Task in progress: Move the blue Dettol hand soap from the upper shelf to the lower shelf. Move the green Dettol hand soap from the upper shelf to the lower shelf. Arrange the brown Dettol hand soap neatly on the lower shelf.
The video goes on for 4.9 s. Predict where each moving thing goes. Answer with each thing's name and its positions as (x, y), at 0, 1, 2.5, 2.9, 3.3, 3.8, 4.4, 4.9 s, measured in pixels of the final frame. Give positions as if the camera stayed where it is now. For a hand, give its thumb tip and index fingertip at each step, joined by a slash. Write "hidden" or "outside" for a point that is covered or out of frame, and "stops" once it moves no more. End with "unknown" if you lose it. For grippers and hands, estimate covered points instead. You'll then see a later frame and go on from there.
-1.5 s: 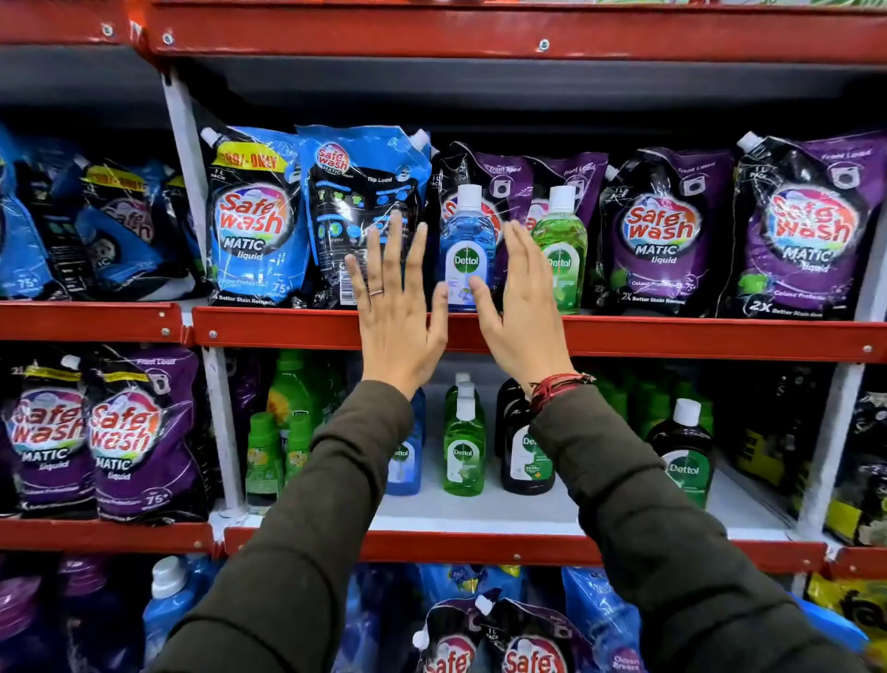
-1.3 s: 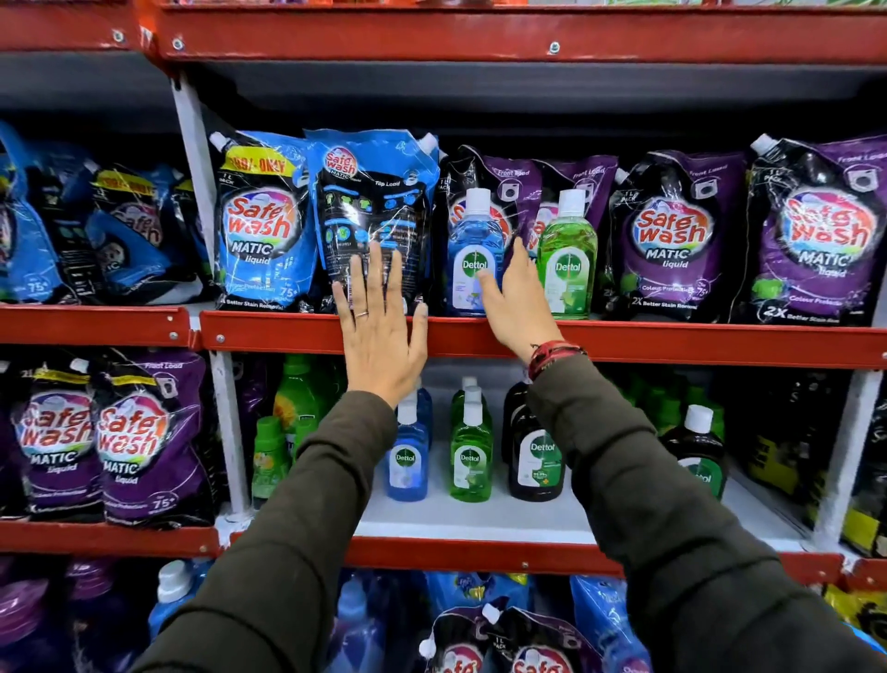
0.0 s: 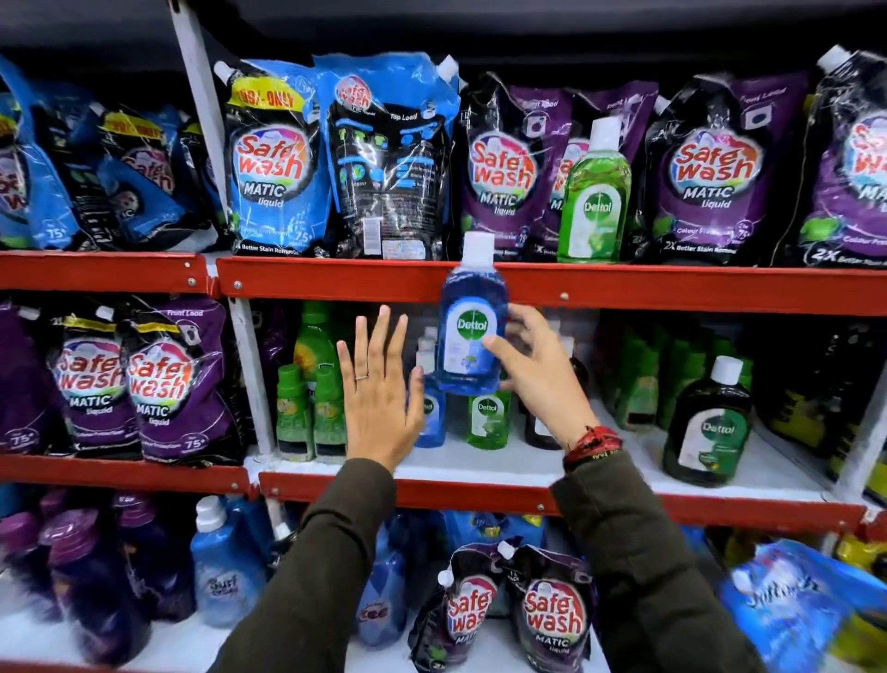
blue Dettol bottle: (473, 321) (414, 441) (425, 428) stops
green Dettol bottle: (596, 198) (596, 198) (588, 224) (596, 195) (576, 255) (519, 393) (490, 444) (487, 444)
left hand: (410, 367)/(394, 318) (390, 481)/(382, 443) (509, 308)/(485, 254) (509, 309)/(486, 254) (492, 350)/(468, 296) (467, 446)/(455, 407) (473, 509)/(454, 465) (473, 510)/(452, 466)
right hand: (486, 335)/(492, 309) (429, 452)/(437, 435) (601, 233)/(613, 208) (621, 196)/(628, 168) (600, 257)/(606, 227) (539, 400)/(547, 370) (507, 451)/(515, 429) (514, 456)/(522, 423)

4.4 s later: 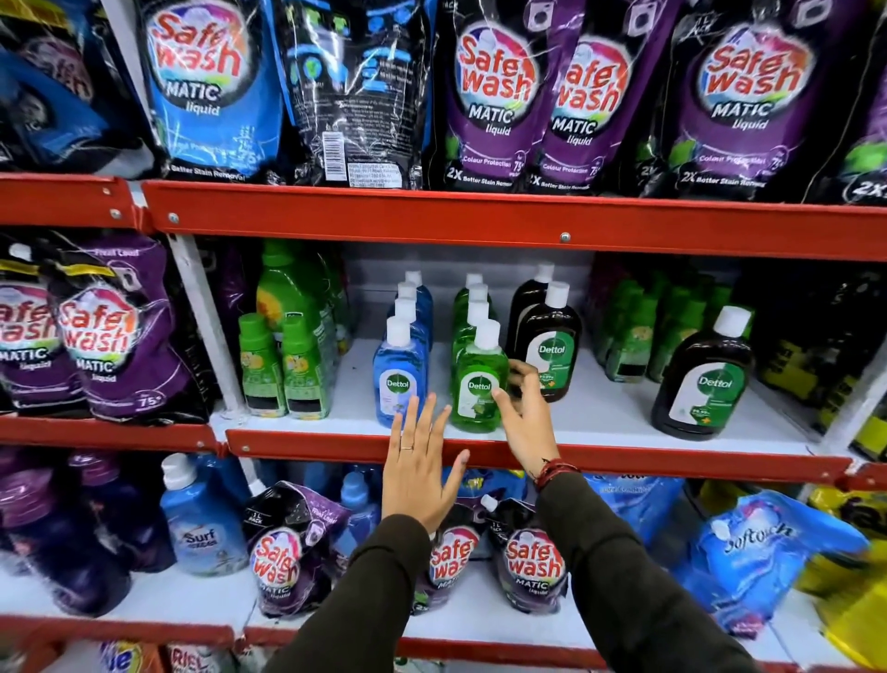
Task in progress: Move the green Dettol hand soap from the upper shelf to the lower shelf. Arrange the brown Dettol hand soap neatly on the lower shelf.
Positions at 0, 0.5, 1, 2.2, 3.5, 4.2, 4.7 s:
brown Dettol bottle: (704, 379) (704, 379) (709, 379) (565, 375) stops
left hand: (461, 448)/(441, 403) (461, 449)/(439, 403) (463, 450)/(441, 404) (464, 450)/(441, 404) (554, 396)/(525, 364) (458, 364)/(454, 345) (439, 374)/(436, 345)
right hand: (498, 389)/(507, 365) (506, 394)/(515, 359) (679, 367)/(765, 366) (555, 374)/(578, 354) (607, 379)/(600, 366) (508, 372)/(499, 353) (512, 380)/(510, 357)

